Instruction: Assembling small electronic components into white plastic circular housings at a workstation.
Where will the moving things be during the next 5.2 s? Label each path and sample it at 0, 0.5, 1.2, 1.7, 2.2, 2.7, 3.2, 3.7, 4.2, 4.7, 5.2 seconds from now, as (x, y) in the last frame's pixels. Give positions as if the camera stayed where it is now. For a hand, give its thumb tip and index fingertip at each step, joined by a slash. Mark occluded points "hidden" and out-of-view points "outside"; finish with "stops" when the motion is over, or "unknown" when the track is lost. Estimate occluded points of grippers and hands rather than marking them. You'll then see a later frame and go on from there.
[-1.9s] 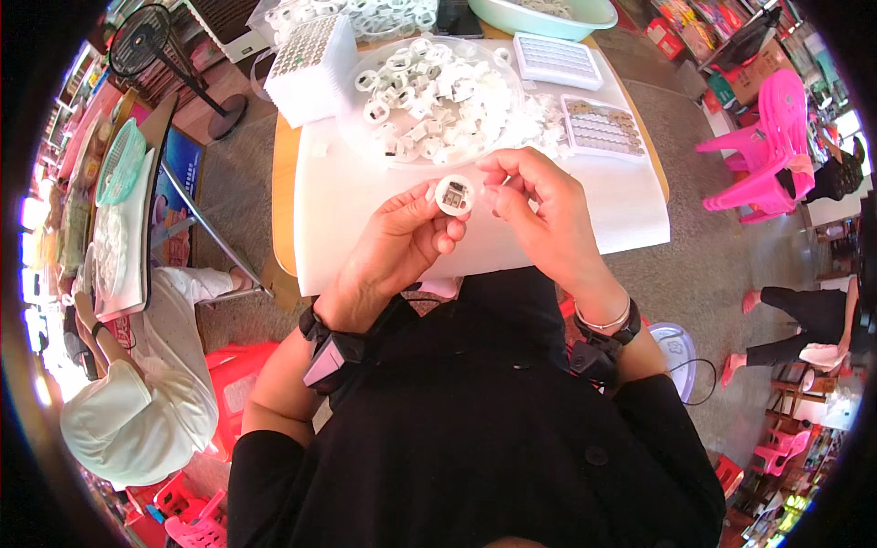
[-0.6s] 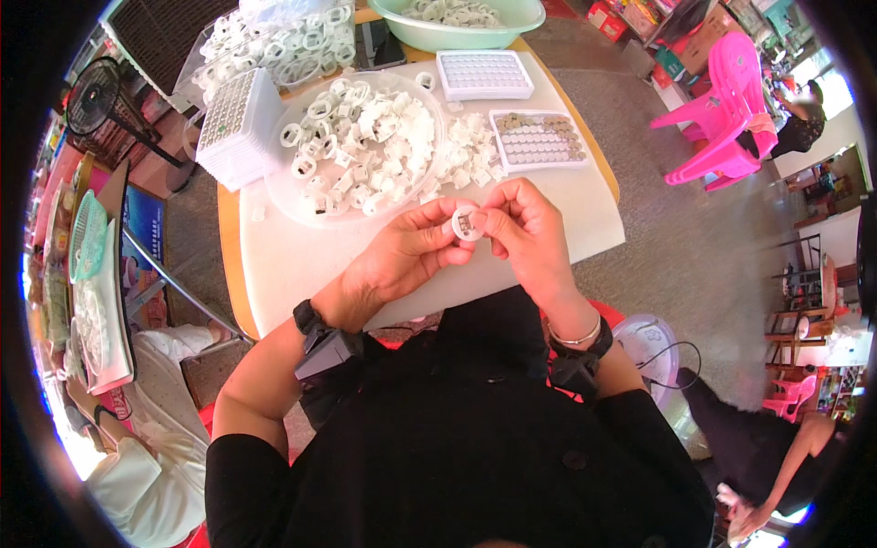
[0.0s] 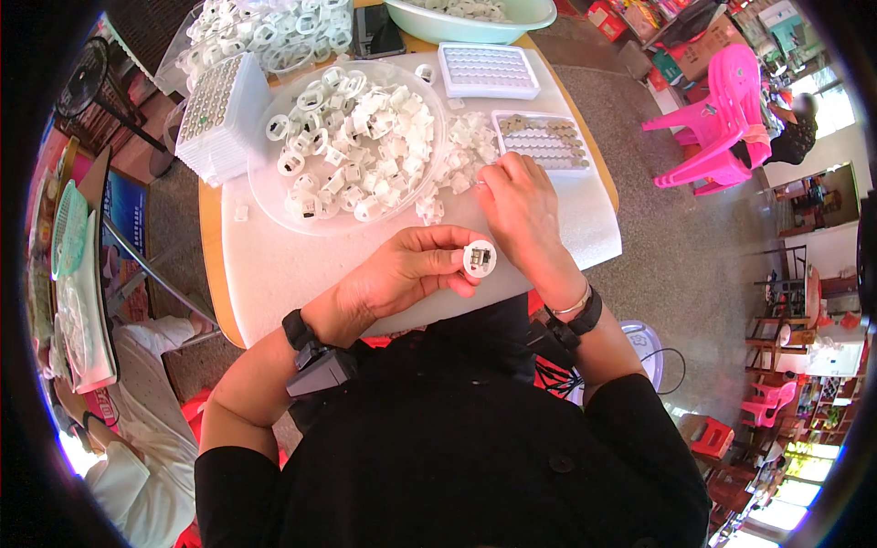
white round plastic housing: (480, 258) (474, 254) (467, 249) (464, 247) (466, 246) (468, 241) (470, 244) (473, 245) (473, 244) (479, 249) (477, 252)
small white plastic cover: hidden (497, 212) (497, 231) (494, 232) (491, 228) (490, 235) (475, 245) (479, 245) (478, 244) (480, 249) (478, 252)
left hand: (463, 254)/(486, 243) (460, 248)/(478, 239) (446, 244)/(468, 235) (444, 242)/(466, 231) (444, 241)/(465, 231) (450, 241)/(469, 226) (456, 242)/(473, 229) (459, 244)/(477, 230) (458, 243)/(475, 231) (462, 250)/(479, 234) (468, 251)/(471, 242)
right hand: (487, 184)/(485, 172) (510, 210)/(496, 200) (519, 241)/(510, 226) (511, 244)/(511, 234) (504, 243)/(505, 230) (509, 247)/(507, 235) (496, 262)/(492, 248) (500, 257)/(493, 246) (497, 261)/(495, 248) (490, 256)/(494, 239) (488, 260)/(490, 242)

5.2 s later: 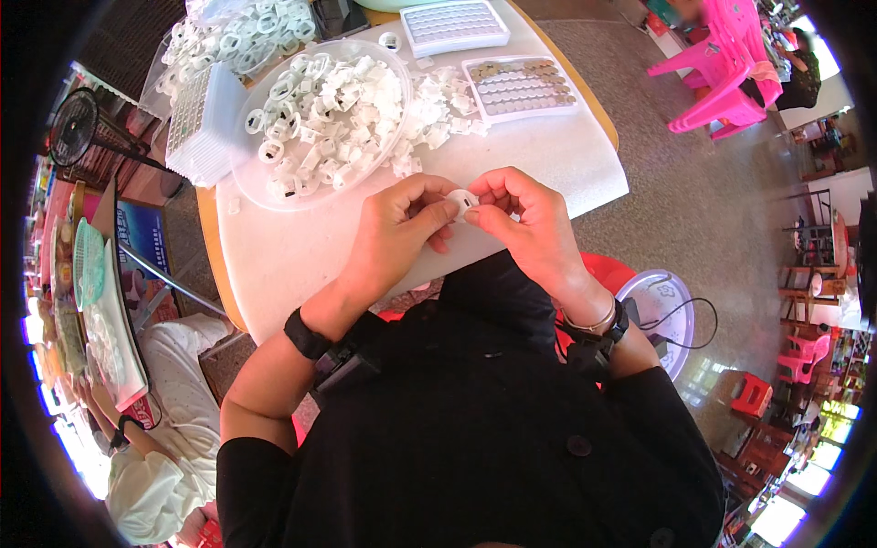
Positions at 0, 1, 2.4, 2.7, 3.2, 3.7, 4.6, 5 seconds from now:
white round plastic housing: (462, 204) (459, 209) (460, 205) (447, 27) hidden hidden hidden hidden
white round plastic housing: hidden hidden hidden hidden hidden (363, 100) (461, 182) (467, 184)
left hand: (452, 205)/(456, 196) (451, 207)/(450, 199) (443, 192)/(449, 196) (440, 191)/(452, 192) (453, 193)/(464, 192) (447, 178)/(466, 183) (439, 189)/(473, 180) (442, 183)/(476, 185)
right hand: (473, 211)/(474, 192) (476, 205)/(473, 195) (476, 200)/(473, 196) (465, 28)/(462, 32) (346, 98)/(333, 83) (377, 106)/(371, 96) (483, 167)/(472, 156) (482, 172)/(481, 170)

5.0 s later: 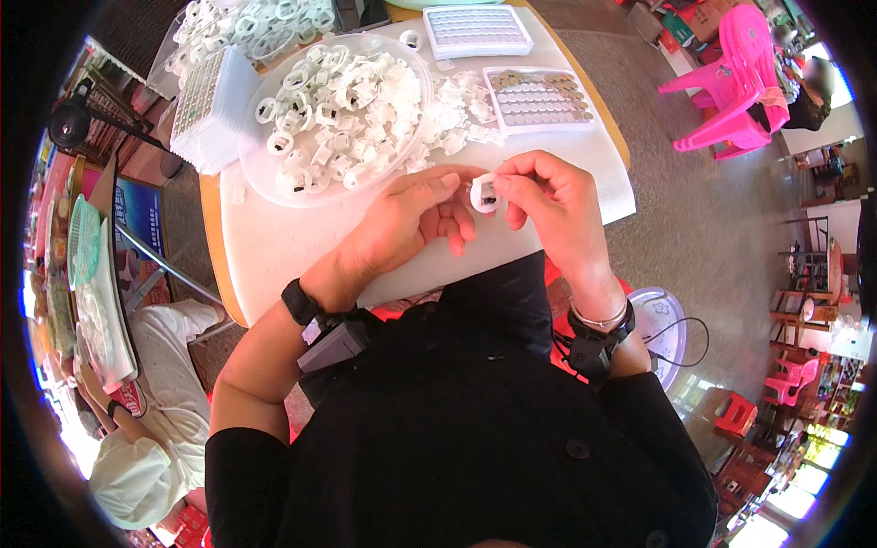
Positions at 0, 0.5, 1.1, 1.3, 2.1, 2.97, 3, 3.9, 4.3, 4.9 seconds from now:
left hand: (459, 191)/(491, 194) (451, 184)/(478, 169) (451, 187)/(474, 175) (454, 189)/(478, 182) (456, 190)/(484, 181) (461, 197)/(485, 193) (462, 197)/(486, 192) (456, 187)/(479, 177) (469, 200)/(485, 193) (461, 203)/(490, 197)
right hand: (500, 183)/(498, 181) (497, 189)/(496, 197) (553, 97)/(549, 96) (539, 72)/(536, 72) (497, 191)/(495, 185) (531, 71)/(531, 76) (530, 68)/(530, 73) (492, 182)/(491, 179) (488, 201)/(484, 187) (485, 205)/(479, 191)

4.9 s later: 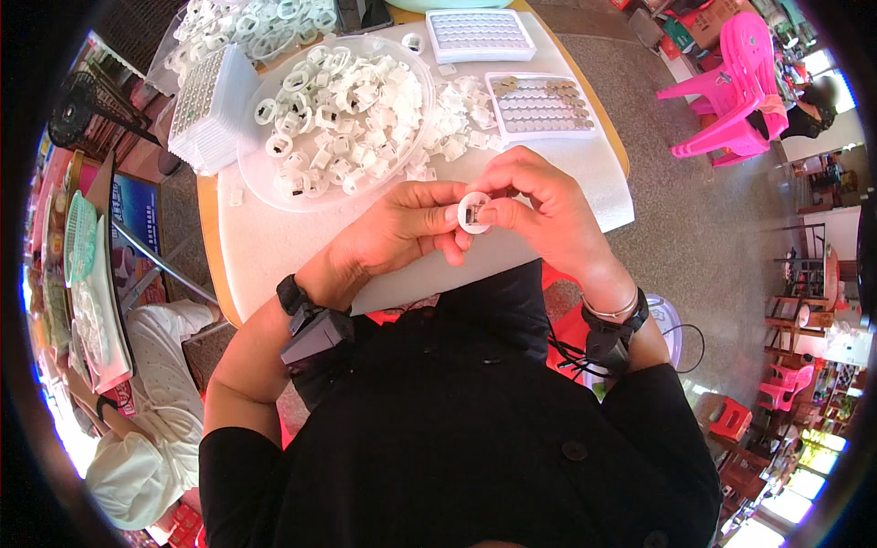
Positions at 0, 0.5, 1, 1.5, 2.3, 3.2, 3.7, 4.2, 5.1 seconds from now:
white round plastic housing: (474, 212) (475, 206) (472, 209) (478, 207) (481, 191) (483, 242) (484, 254) (485, 252) (482, 245)
left hand: (460, 211)/(488, 205) (460, 199)/(485, 196) (460, 202)/(482, 198) (461, 201)/(483, 199) (456, 182)/(484, 182) (467, 235)/(487, 234) (471, 250)/(490, 247) (469, 247)/(487, 247) (468, 240)/(487, 239)
right hand: (483, 213)/(478, 199) (485, 211)/(480, 188) (479, 208)/(483, 191) (475, 223)/(487, 204) (498, 189)/(490, 183) (466, 165)/(462, 133) (483, 180)/(483, 163) (496, 189)/(495, 174) (534, 188)/(536, 176)

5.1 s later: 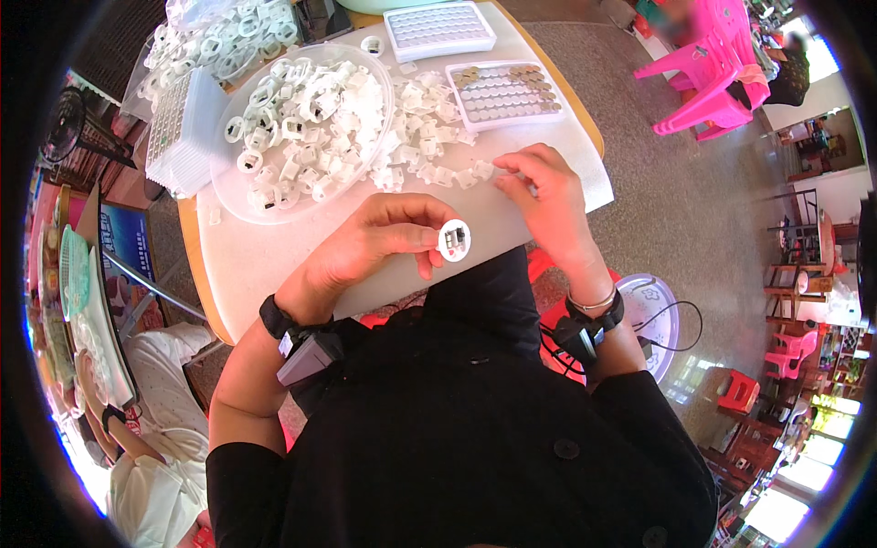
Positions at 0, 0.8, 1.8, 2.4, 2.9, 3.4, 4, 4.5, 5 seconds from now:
white round plastic housing: (454, 240) (453, 238) (453, 238) (451, 235) (447, 207) (450, 206) (450, 197) (446, 206) (443, 207)
small white plastic cover: (484, 169) (484, 169) (494, 178) (490, 198) (481, 198) (453, 207) (451, 197) (444, 204) (439, 207)
left hand: (438, 236)/(459, 233) (437, 234)/(459, 231) (439, 235)/(460, 231) (436, 231)/(457, 230) (429, 208)/(453, 199) (436, 208)/(455, 197) (426, 194)/(435, 182) (435, 211)/(437, 200) (435, 208)/(434, 200)
right hand: (505, 177)/(506, 165) (531, 169)/(532, 164) (517, 176)/(508, 169) (515, 198)/(501, 188) (510, 192)/(502, 188) (476, 211)/(473, 202) (461, 204)/(461, 182) (458, 207)/(452, 192) (456, 204)/(456, 192)

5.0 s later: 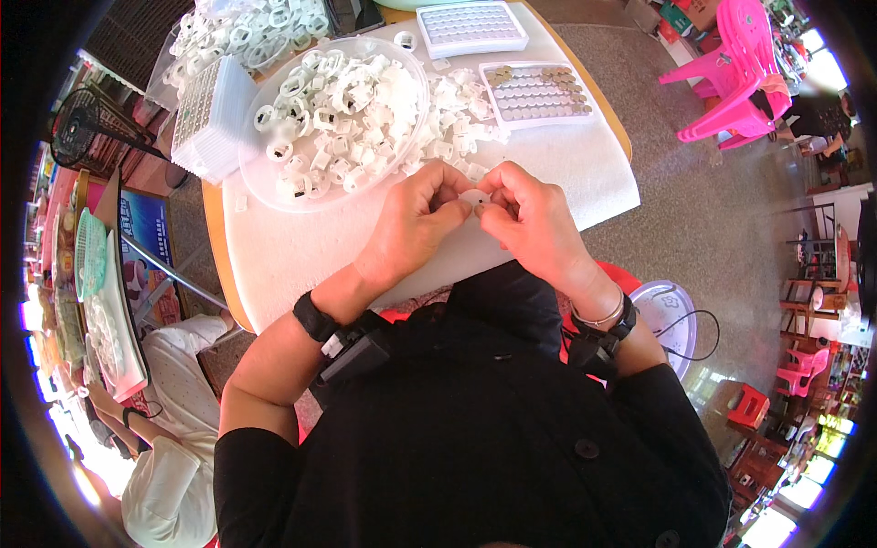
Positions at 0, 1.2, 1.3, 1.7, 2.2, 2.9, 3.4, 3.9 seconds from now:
white round plastic housing: (474, 204) (479, 208) (480, 207) (478, 207) (480, 199) outside hidden hidden
left hand: (466, 205)/(465, 197) (468, 210)/(467, 201) (467, 211)/(466, 201) (476, 208)/(467, 200) (467, 197)/(470, 193) (472, 194)/(483, 189) (479, 200)/(489, 196) (475, 191)/(486, 187)
right hand: (488, 201)/(488, 190) (490, 210)/(489, 200) (490, 211)/(487, 200) (488, 208)/(483, 196) (494, 198)/(485, 192) outside (380, 159)/(364, 142) (338, 132)/(329, 130)

